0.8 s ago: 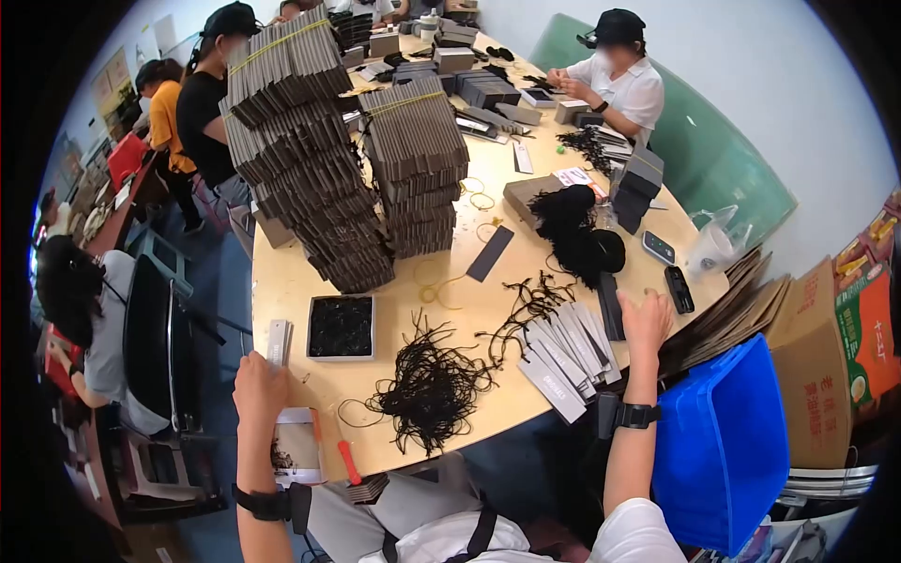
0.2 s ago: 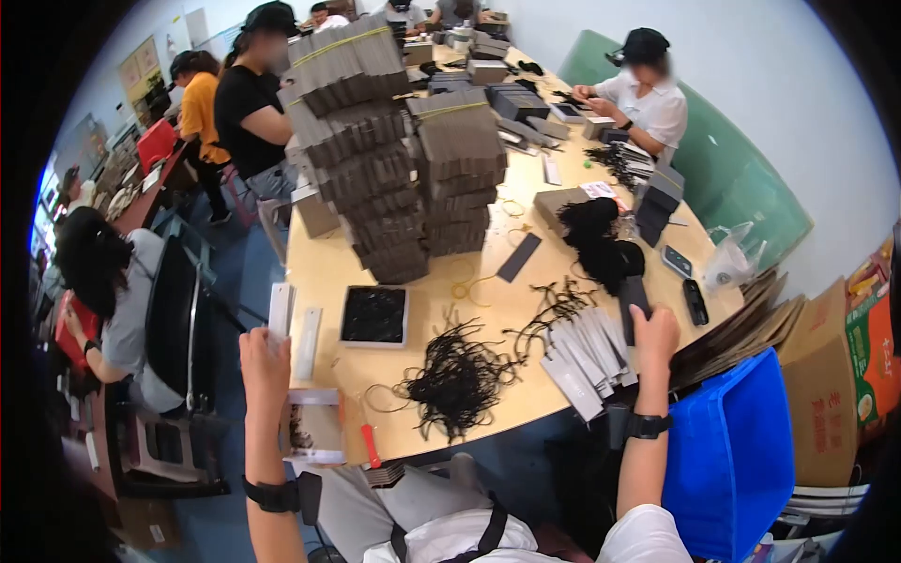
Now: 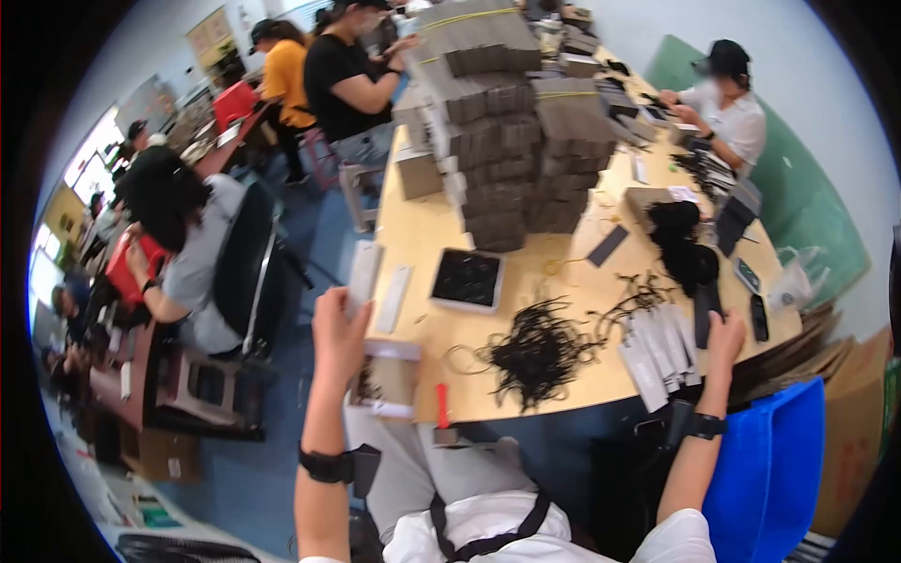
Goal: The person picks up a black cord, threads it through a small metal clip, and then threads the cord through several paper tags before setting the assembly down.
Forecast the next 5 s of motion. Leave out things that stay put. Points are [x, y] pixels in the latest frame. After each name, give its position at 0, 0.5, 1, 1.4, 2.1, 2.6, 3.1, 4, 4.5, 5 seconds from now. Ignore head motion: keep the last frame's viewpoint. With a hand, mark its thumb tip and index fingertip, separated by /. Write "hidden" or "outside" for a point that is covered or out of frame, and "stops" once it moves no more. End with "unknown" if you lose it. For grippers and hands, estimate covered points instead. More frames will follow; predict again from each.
light grey paper tags: [363, 273] [421, 467] [438, 472] [441, 473] [423, 456] [420, 474] [439, 467] [435, 458] [454, 462] [446, 456]
black paper tags: [707, 310] [532, 436] [494, 466] [483, 465] [471, 463] [470, 460] [471, 452] [475, 468] [468, 445] [473, 456]
left hand: [365, 305]/[348, 293] [424, 485]/[413, 473] [440, 486]/[429, 478] [445, 489]/[437, 481] [437, 472]/[431, 464] [430, 488]/[424, 478] [442, 486]/[439, 477] [447, 472]/[443, 468] [457, 477]/[450, 476] [447, 457]/[437, 452]
right hand: [715, 313]/[724, 316] [540, 447]/[543, 432] [501, 471]/[509, 461] [490, 471]/[500, 462] [478, 466]/[488, 459] [480, 464]/[488, 461] [474, 456]/[484, 451] [480, 466]/[484, 461] [479, 449]/[483, 444] [471, 456]/[474, 456]

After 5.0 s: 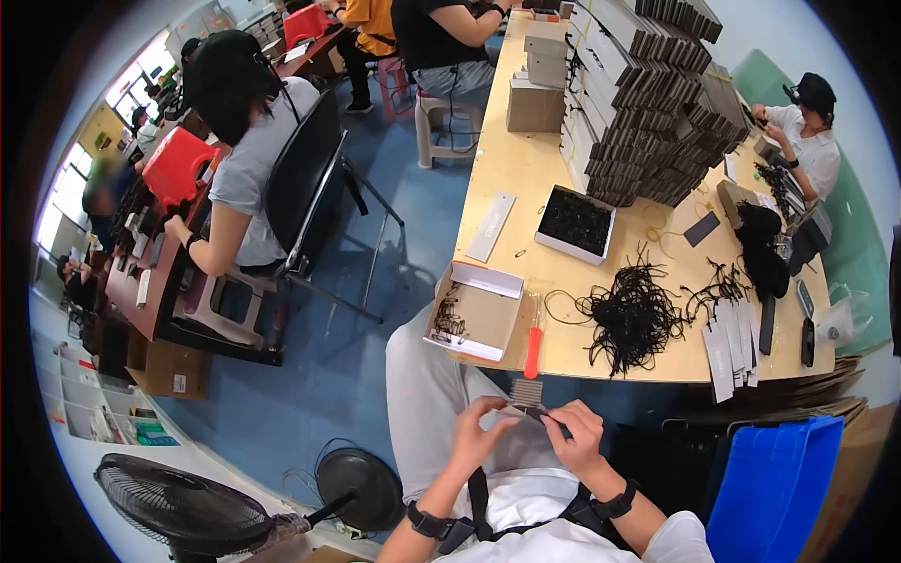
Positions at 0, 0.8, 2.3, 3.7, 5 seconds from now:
single pale paper tag: [490, 227] [496, 215] [524, 410] hidden hidden
black cord: hidden hidden hidden [609, 305] [563, 407]
left hand: [512, 414]/[501, 406] [490, 239]/[463, 232] [517, 415]/[507, 395] [466, 314]/[467, 304] [506, 429]/[510, 426]
right hand: [546, 417]/[552, 416] [599, 411]/[602, 411] [539, 419]/[556, 413] [619, 291]/[615, 287] [613, 383]/[614, 378]

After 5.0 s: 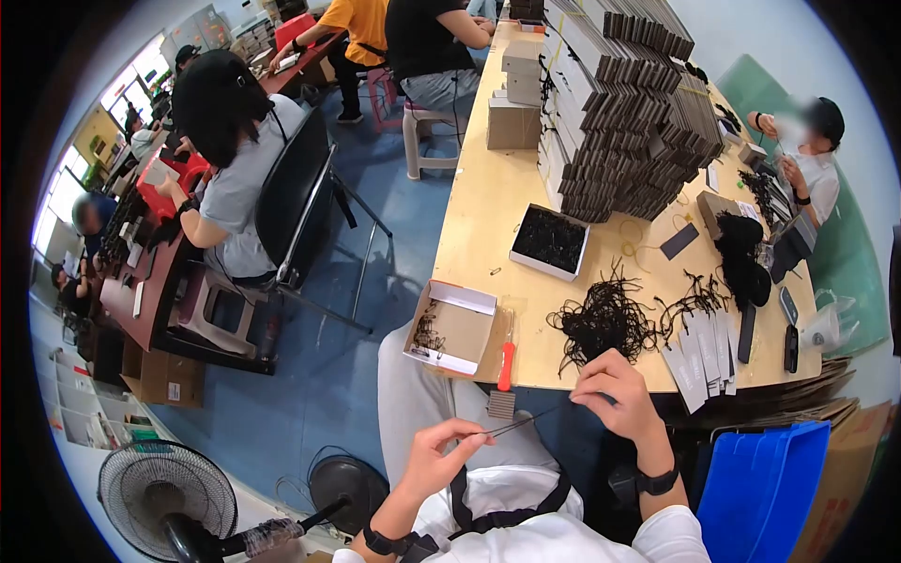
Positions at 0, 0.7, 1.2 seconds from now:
left hand: [479, 438]/[483, 435] [492, 425]/[488, 421] [488, 423]/[489, 420]
right hand: [580, 396]/[580, 391] [571, 396]/[561, 402] [564, 418]/[562, 416]

